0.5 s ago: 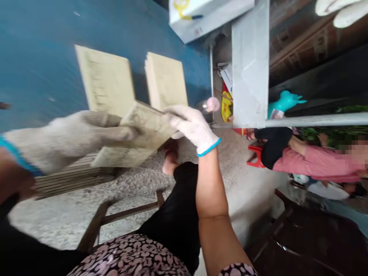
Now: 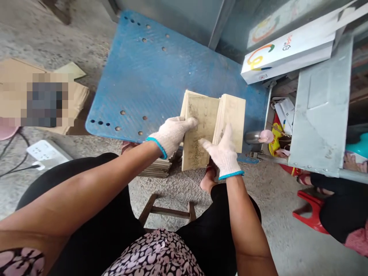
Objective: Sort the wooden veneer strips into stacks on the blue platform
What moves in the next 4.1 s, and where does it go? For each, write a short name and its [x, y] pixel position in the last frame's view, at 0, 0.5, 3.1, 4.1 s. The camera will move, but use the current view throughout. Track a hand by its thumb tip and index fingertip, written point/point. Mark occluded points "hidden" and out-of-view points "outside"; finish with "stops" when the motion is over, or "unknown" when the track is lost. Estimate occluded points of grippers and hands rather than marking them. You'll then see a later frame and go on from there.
pale wooden veneer strip: [200, 130] [189, 124] hidden hidden
left hand: [198, 123]/[195, 126] [186, 119]/[186, 122] [165, 102]/[166, 111] unknown
right hand: [199, 140]/[229, 123] [174, 142]/[201, 123] [204, 136]/[207, 137] [198, 176]/[199, 168]

